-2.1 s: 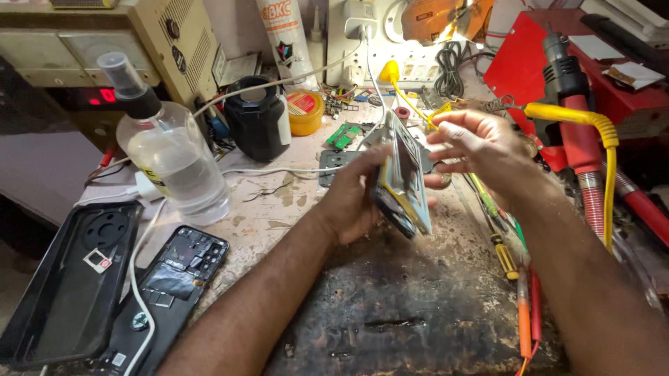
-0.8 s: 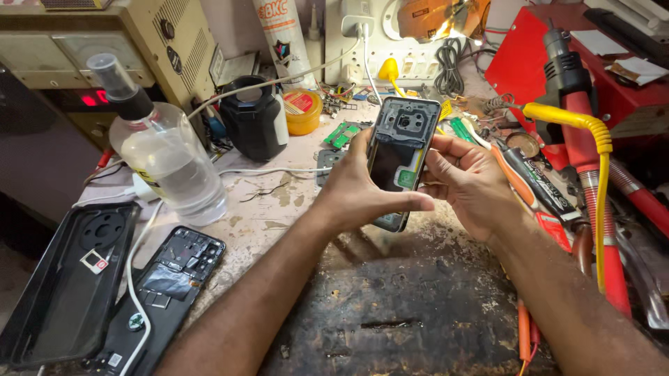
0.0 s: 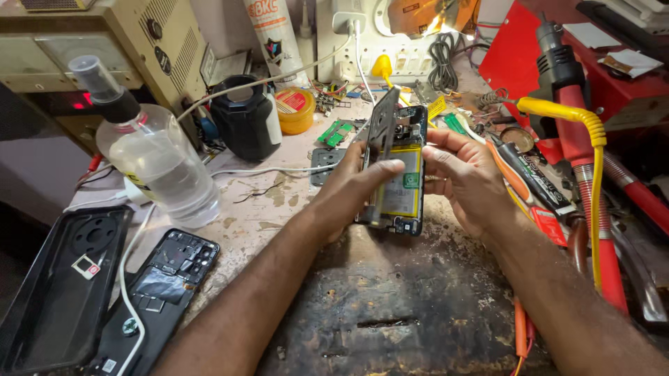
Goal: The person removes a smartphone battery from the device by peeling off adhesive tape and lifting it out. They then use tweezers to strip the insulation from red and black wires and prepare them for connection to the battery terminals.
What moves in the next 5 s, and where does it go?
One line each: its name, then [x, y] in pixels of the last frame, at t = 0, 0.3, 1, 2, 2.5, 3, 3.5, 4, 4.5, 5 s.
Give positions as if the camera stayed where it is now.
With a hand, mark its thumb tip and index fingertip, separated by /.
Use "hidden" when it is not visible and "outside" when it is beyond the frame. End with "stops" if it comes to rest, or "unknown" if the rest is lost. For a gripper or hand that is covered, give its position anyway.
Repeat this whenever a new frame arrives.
smartphone body with exposed circuit board: [402, 172] [404, 169] [413, 166] [447, 166] [457, 167] [454, 168] [410, 187] [389, 199] [383, 203] [388, 207]
silver phone mid-frame: [377, 155] [365, 152] [365, 148] [317, 129] [299, 147] [315, 165] [299, 172] stops
yellow-edged phone battery: [402, 183] [403, 178] [413, 175] hidden hidden hidden [414, 206] [393, 211] [385, 216] [390, 220]
left hand: [395, 166]/[379, 147] [370, 155]/[386, 145] [367, 147]/[391, 152] [315, 130]/[327, 141] [290, 139]/[305, 126] [306, 151]/[278, 143] [402, 156]/[405, 160] [386, 180]/[390, 168] [387, 187]/[388, 170] [392, 191]/[387, 173]
right hand: [429, 149]/[416, 137] [434, 148]/[419, 134] [427, 154]/[421, 127] [441, 150]/[421, 137] [447, 148]/[414, 137] [450, 137]/[408, 138] [418, 160]/[402, 154] [398, 183]/[398, 143] [397, 198]/[400, 181] [400, 202]/[404, 183]

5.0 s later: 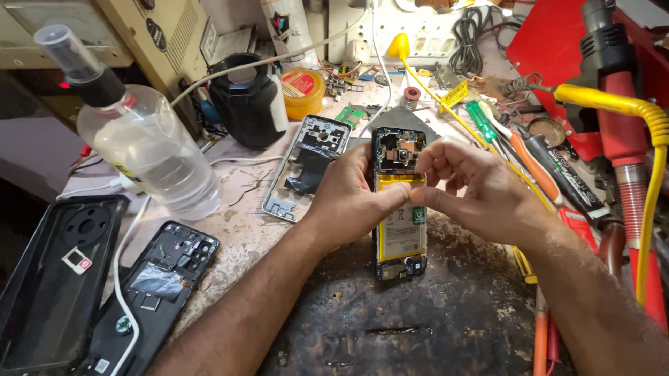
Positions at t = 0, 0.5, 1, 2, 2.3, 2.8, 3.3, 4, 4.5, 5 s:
smartphone body with exposed circuit board: [399, 205] [399, 198] [399, 188] [383, 170] [395, 171] [385, 165] [388, 169] [393, 171] [395, 174] [395, 177]
yellow-edged phone battery: [401, 219] [402, 214] [404, 206] [393, 180] [409, 178] [395, 174] [399, 180] [406, 186] [408, 191] [407, 194]
left hand: [405, 188]/[400, 166] [410, 185]/[402, 157] [406, 181]/[405, 161] [366, 147]/[366, 142] [363, 146]/[376, 136] [381, 163]/[381, 145] [393, 171]/[393, 155] [406, 179]/[400, 181] [409, 183]/[405, 181] [404, 182]/[403, 180]
right hand: [414, 199]/[419, 178] [414, 189]/[423, 175] [413, 179]/[419, 163] [412, 189]/[413, 152] [427, 161]/[421, 142] [435, 149]/[433, 132] [428, 174]/[437, 149] [430, 170]/[434, 155] [430, 171]/[445, 144] [425, 176]/[419, 165]

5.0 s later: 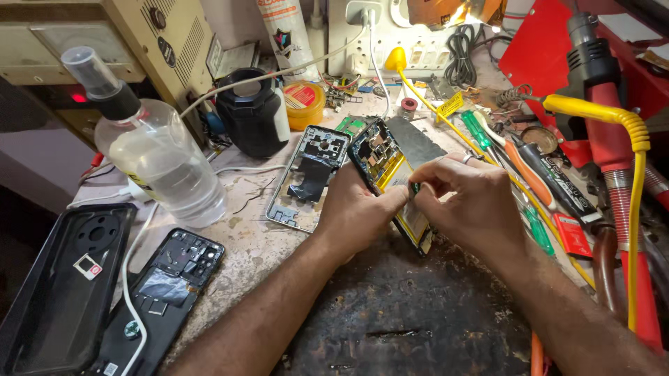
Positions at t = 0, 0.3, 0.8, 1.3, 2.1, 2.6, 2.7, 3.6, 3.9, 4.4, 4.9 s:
smartphone body with exposed circuit board: [394, 185] [391, 187] [380, 185] [377, 186] [381, 191] [359, 174] [360, 175] [369, 177] [368, 171] [407, 174] [391, 268]
yellow-edged phone battery: [406, 202] [400, 201] [390, 203] [389, 204] [391, 205] [376, 186] [379, 187] [383, 189] [384, 182] [426, 177] [410, 254]
left hand: [402, 189]/[402, 188] [398, 185]/[400, 185] [400, 170]/[398, 153] [393, 165]/[390, 154] [389, 171]/[388, 151] [372, 151]/[365, 137] [374, 151]/[367, 138] [373, 156]/[372, 138] [368, 148]/[371, 135] [329, 120]/[389, 139] [426, 216]/[441, 222]
right hand: [423, 184]/[417, 174] [420, 183]/[415, 177] [414, 182]/[418, 167] [400, 180]/[401, 167] [408, 176]/[404, 182] [396, 180]/[398, 170] [399, 180]/[403, 174] [410, 169]/[404, 182] [423, 155]/[395, 173] [457, 143]/[442, 151] [414, 198]/[404, 201]

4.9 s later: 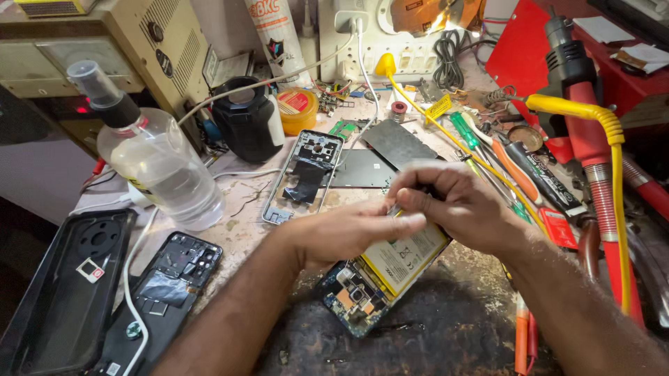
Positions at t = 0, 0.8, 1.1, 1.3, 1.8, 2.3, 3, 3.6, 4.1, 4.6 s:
smartphone body with exposed circuit board: [385, 265] [383, 207] [379, 201] [380, 203] [377, 200] [379, 197] [379, 196] [383, 191] stops
yellow-edged phone battery: [402, 252] [386, 194] [382, 185] [383, 186] [382, 182] [382, 178] [382, 178] [386, 168] hidden hidden
left hand: [416, 214]/[431, 220] [361, 152]/[410, 167] [354, 154]/[394, 157] [355, 154]/[385, 146] [358, 155]/[365, 124] [357, 154]/[363, 121] [359, 155]/[364, 118] [367, 163]/[359, 114] stops
right hand: [405, 197]/[396, 201] [391, 198]/[385, 178] [388, 199]/[385, 172] [388, 201]/[385, 180] [387, 201]/[386, 185] [388, 198]/[384, 180] [390, 199]/[387, 180] [390, 198]/[388, 186] [392, 195]/[387, 179] [393, 190]/[395, 175]

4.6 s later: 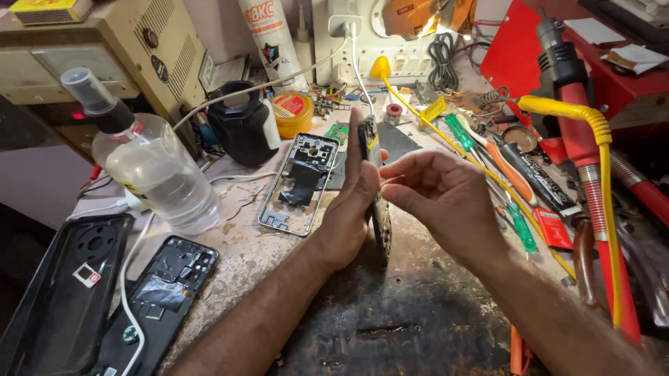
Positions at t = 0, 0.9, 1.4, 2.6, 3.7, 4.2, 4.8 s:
smartphone body with exposed circuit board: [376, 191] [395, 205] [388, 207] [393, 217] [386, 237] [384, 241] [387, 244]
left hand: [363, 167]/[353, 114] [381, 169]/[375, 116] [377, 165]/[374, 117] [390, 180]/[390, 125] [378, 166]/[399, 170] [380, 174]/[401, 186] [382, 178]/[404, 184]
right hand: [389, 192]/[391, 177] [406, 193]/[407, 178] [400, 188]/[392, 196] [395, 202]/[400, 208] [386, 200]/[385, 226] [386, 202]/[395, 228] [395, 203]/[405, 230]

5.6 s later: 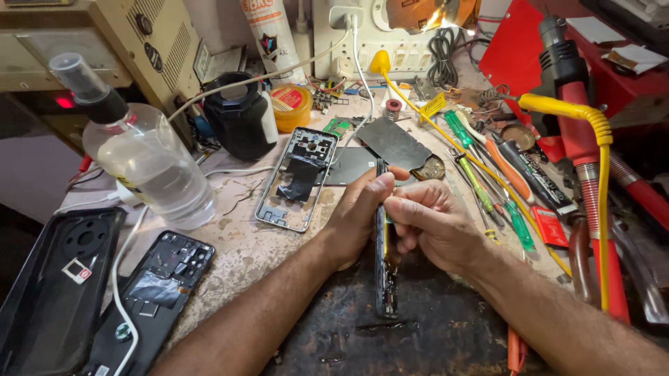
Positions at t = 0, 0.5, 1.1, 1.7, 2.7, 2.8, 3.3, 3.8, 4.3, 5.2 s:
smartphone body with exposed circuit board: [384, 241] [383, 242] [382, 241] [384, 239] [381, 239] [382, 239] [369, 226] [362, 208] [378, 214] [376, 212]
yellow-edged phone battery: [389, 232] [388, 233] [387, 231] [388, 230] [387, 225] [387, 224] [421, 191] [404, 170] [420, 185] [454, 171]
left hand: [387, 175]/[406, 179] [386, 176]/[407, 179] [379, 175]/[405, 175] [379, 173]/[405, 173] [380, 171]/[407, 174] [378, 171]/[405, 174] [341, 155]/[386, 144] [325, 137]/[367, 138] [383, 193]/[382, 190] [385, 177]/[370, 157]
right hand: [397, 203]/[399, 223] [397, 205]/[400, 226] [395, 202]/[402, 227] [396, 200]/[407, 227] [397, 198]/[405, 222] [399, 195]/[405, 219] [455, 154]/[468, 181] [432, 142]/[419, 159] [440, 138]/[417, 149] [493, 108]/[449, 144]

